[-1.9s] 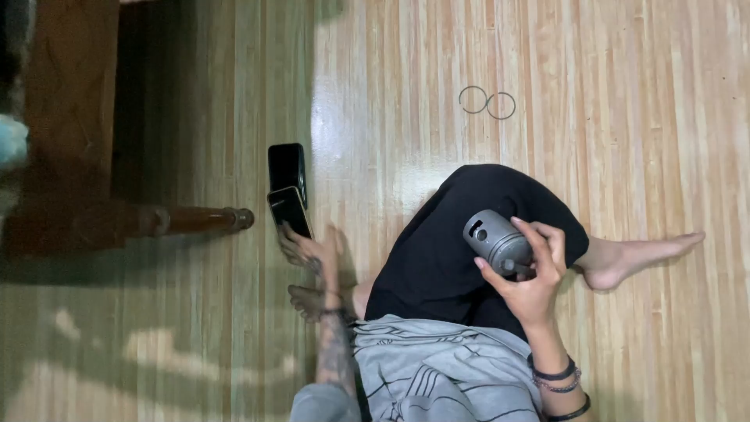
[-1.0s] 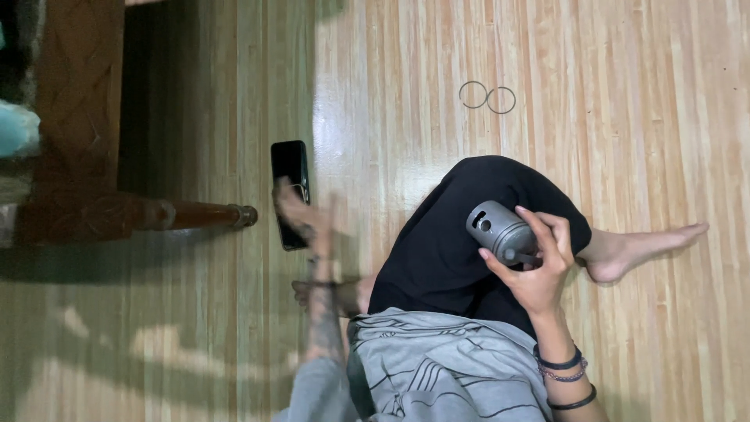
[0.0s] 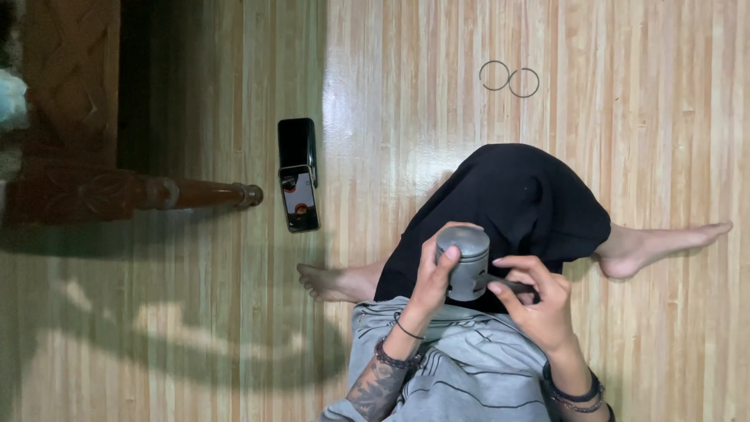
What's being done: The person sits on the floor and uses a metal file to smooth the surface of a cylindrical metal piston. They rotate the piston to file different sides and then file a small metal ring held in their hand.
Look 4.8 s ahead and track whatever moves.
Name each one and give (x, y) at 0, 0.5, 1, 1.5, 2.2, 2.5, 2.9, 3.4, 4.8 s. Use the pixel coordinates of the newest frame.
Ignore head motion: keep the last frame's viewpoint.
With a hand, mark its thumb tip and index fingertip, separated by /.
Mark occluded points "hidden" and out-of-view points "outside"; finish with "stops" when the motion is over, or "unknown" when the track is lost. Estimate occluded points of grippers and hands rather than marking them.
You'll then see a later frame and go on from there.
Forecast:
gray metal piston: (463, 263) (473, 258) (539, 266) (558, 266) (592, 219) (629, 81) (608, 4) outside outside
long dark metal file: (513, 286) (529, 266) (588, 265) (607, 266) (645, 216) (676, 84) outside (732, 0) outside
smartphone with light-colored rim: (299, 198) (299, 198) (308, 196) (303, 192) (463, 4) stops
left hand: (461, 242)/(479, 230) (465, 244)/(486, 218) (333, 178)/(296, 153) (311, 185)/(275, 168) (393, 160)/(373, 140) (650, 64)/(654, 39) outside outside outside
right hand: (490, 279)/(498, 267) (520, 271)/(521, 230) (556, 266)/(550, 232) (574, 264)/(572, 243) (624, 219)/(609, 212) (638, 84)/(649, 49) outside outside/(700, 10) outside

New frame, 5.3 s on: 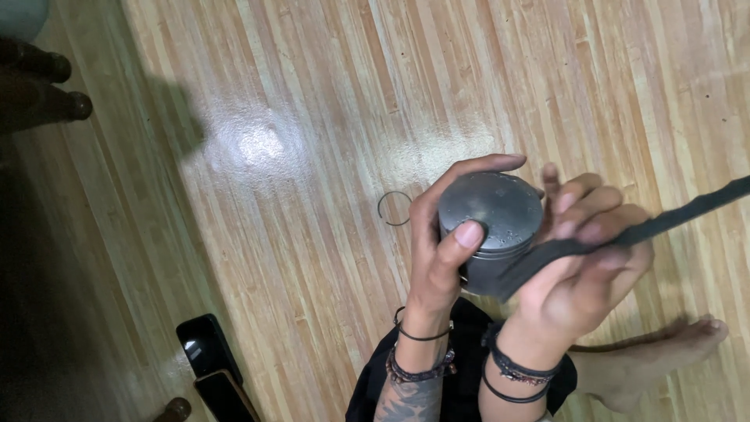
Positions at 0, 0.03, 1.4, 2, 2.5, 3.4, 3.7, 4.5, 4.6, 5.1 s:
gray metal piston: (490, 230) (489, 228) (478, 235) (474, 228) (491, 274) (503, 267) (504, 267) (513, 286) stops
long dark metal file: (633, 236) (630, 239) (638, 226) (622, 224) (682, 232) (654, 254) (647, 248) (652, 259) (652, 262) (673, 245)
left hand: (481, 225)/(516, 165) (478, 224)/(514, 164) (449, 215)/(512, 154) (457, 221)/(492, 149) (480, 266)/(514, 223) (484, 226)/(521, 222) (489, 228)/(521, 225) (501, 246)/(532, 241) (495, 249)/(532, 246) (478, 239)/(529, 244)
right hand: (618, 258)/(583, 240) (613, 260)/(580, 240) (626, 240)/(599, 232) (595, 248)/(561, 231) (712, 254)/(657, 233) (613, 264)/(599, 268) (609, 262)/(592, 260) (615, 267)/(598, 273) (613, 264)/(599, 266) (649, 236)/(638, 254)

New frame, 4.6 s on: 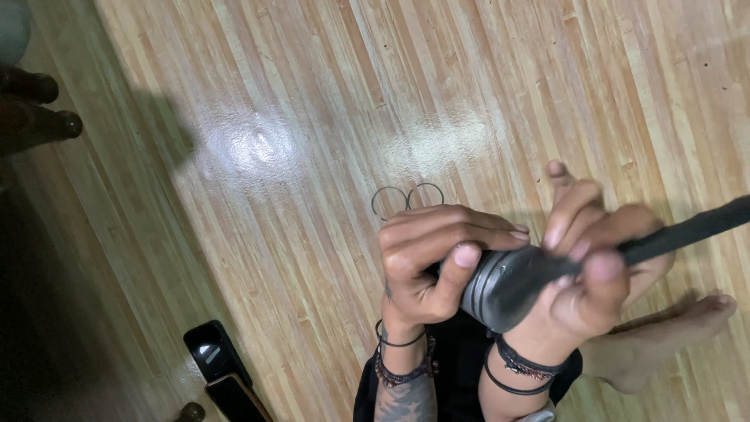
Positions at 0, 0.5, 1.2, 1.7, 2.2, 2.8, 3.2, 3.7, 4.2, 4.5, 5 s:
gray metal piston: (496, 284) (492, 286) (480, 271) (477, 271) (482, 260) (479, 286) (482, 284) (478, 280) (479, 280) stops
long dark metal file: (639, 250) (662, 230) (648, 239) (645, 275) (619, 281) (643, 275) (636, 283) (617, 270) (647, 240) (633, 256) (657, 242)
left hand: (472, 248)/(516, 240) (455, 239)/(512, 238) (433, 216)/(486, 224) (426, 217)/(482, 221) (440, 215)/(487, 216) (433, 234)/(490, 236) (441, 230)/(495, 235) (437, 231)/(487, 229) (438, 232)/(492, 233) (447, 231)/(497, 233) (451, 232)/(499, 230)
right hand: (598, 255)/(587, 256) (637, 221)/(628, 240) (610, 235)/(602, 244) (624, 274)/(613, 279) (580, 296)/(567, 280) (629, 282)/(607, 278) (612, 284)/(601, 285) (576, 282)/(570, 275) (629, 238)/(613, 245) (602, 265)/(586, 255) (638, 242)/(626, 247)

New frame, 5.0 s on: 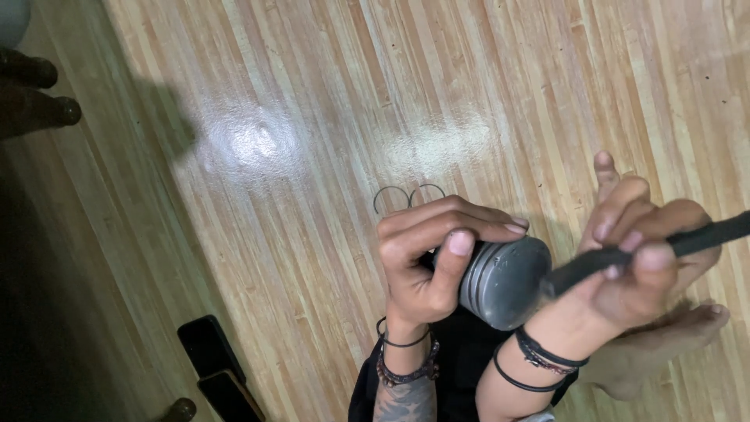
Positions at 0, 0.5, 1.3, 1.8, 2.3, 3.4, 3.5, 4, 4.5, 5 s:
gray metal piston: (498, 279) (502, 291) (506, 290) (405, 196) (403, 175) (413, 183) (415, 182) (412, 184) (448, 195) (447, 199)
long dark metal file: (668, 247) (667, 265) (658, 260) (665, 196) (610, 233) (592, 218) (589, 220) (591, 223) (612, 221) (611, 225)
left hand: (468, 230)/(513, 231) (480, 237)/(524, 245) (485, 243)/(527, 247) (332, 176)/(406, 130) (357, 169)/(411, 134) (413, 192)/(393, 135) (415, 190)/(398, 142) (414, 191)/(387, 137) (480, 210)/(419, 132) (411, 190)/(424, 155)
right hand: (650, 247)/(636, 251) (650, 271)/(625, 268) (639, 265)/(619, 267) (663, 192)/(637, 190) (574, 246)/(553, 231) (541, 218)/(521, 217) (538, 220)/(521, 220) (532, 220)/(517, 217) (559, 211)/(547, 200) (546, 211)/(532, 201)

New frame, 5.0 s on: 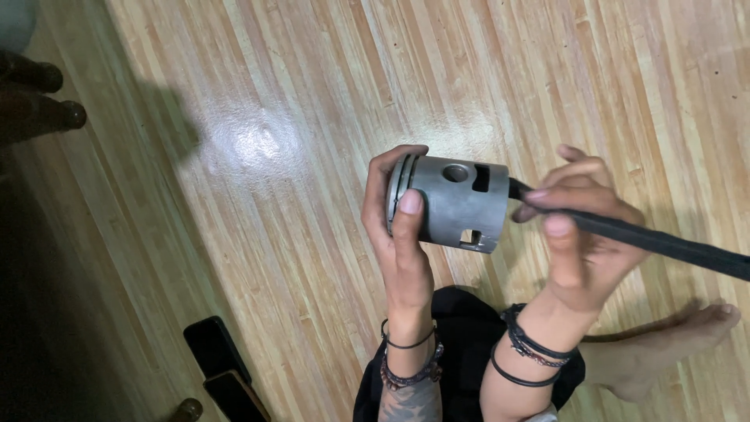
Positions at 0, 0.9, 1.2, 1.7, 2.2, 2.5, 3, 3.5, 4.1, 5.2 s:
gray metal piston: (448, 204) (435, 207) (441, 213) (433, 207) (445, 214) (456, 206) (452, 220) (430, 194) (438, 186) (441, 199)
long dark metal file: (615, 230) (635, 239) (641, 232) (626, 247) (617, 237) (646, 213) (618, 269) (588, 290) (571, 279) (545, 315)
left hand: (411, 196)/(424, 159) (377, 188)/(423, 169) (388, 190)/(430, 176) (382, 191)/(419, 169) (406, 212)/(423, 169) (415, 201)/(433, 166) (400, 209)/(431, 127) (377, 182)/(417, 126) (390, 176)/(448, 130) (385, 198)/(457, 156)
right hand: (549, 215)/(535, 205) (622, 247)/(606, 221) (614, 228)/(617, 208) (612, 255)/(593, 231) (573, 226)/(556, 216) (647, 208)/(642, 206) (599, 276)/(591, 250) (496, 261)/(495, 247) (478, 246)/(479, 231) (468, 257)/(481, 263)

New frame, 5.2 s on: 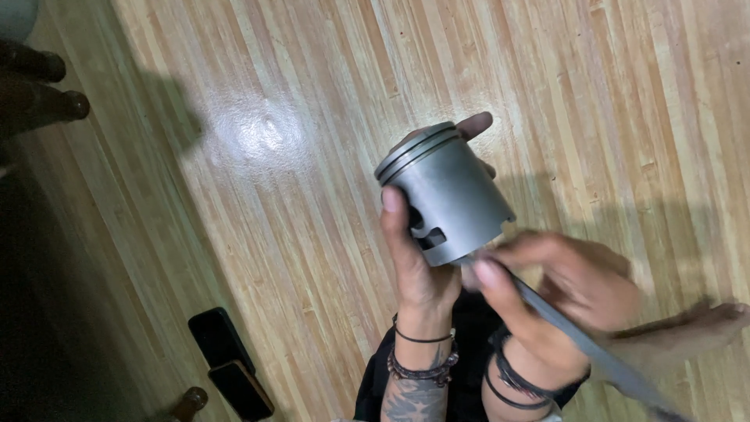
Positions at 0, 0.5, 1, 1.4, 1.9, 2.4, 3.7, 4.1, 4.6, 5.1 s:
gray metal piston: (445, 193) (432, 182) (439, 183) (438, 188) (428, 186) (416, 199) (446, 180) (431, 185) (425, 185) (411, 156)
long dark metal file: (551, 314) (576, 298) (559, 304) (564, 295) (592, 303) (580, 308) (594, 290) (587, 309) (634, 268) (460, 151)
left hand: (387, 192)/(462, 149) (381, 175)/(442, 132) (386, 173)/(448, 133) (385, 181)/(450, 139) (374, 183)/(437, 139) (373, 206)/(400, 139) (425, 188)/(406, 131) (398, 173)/(429, 142) (399, 179)/(398, 139) (464, 176)/(379, 117)
right hand: (472, 253)/(486, 259) (486, 239)/(492, 248) (472, 243)/(474, 247) (477, 248)/(482, 244) (511, 290)/(507, 266) (494, 270)/(500, 264) (485, 257)/(503, 227) (484, 286)/(500, 255) (610, 255)/(559, 248) (442, 169)/(457, 160)

